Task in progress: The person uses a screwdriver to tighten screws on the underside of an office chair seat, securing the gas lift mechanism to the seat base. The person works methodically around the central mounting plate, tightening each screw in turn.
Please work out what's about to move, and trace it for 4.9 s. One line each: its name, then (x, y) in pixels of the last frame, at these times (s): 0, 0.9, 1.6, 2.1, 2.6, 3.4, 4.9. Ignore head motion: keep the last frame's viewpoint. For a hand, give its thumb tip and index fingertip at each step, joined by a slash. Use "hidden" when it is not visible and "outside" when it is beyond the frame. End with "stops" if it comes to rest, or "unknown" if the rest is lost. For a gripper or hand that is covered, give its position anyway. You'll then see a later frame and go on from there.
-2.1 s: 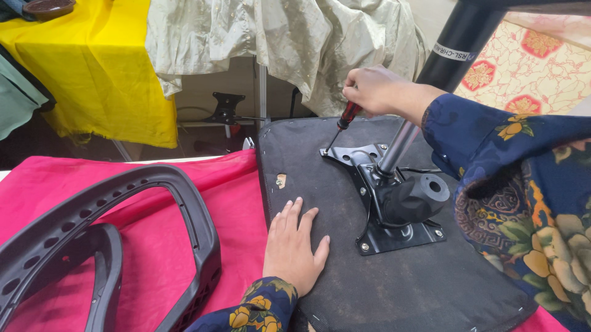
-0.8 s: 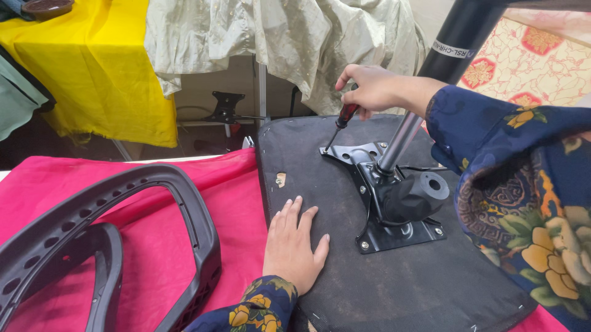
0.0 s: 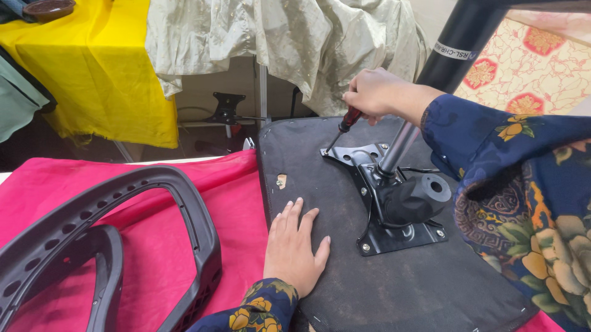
red and black handled screwdriver: (347, 122) (346, 126) (349, 126) (345, 115) (345, 119) (349, 151) (399, 315)
right hand: (347, 100)/(355, 104) (351, 127)/(346, 109) (351, 114)/(354, 117) (351, 106)/(346, 94) (343, 100)/(352, 91) (364, 162)/(364, 153) outside/(385, 316)

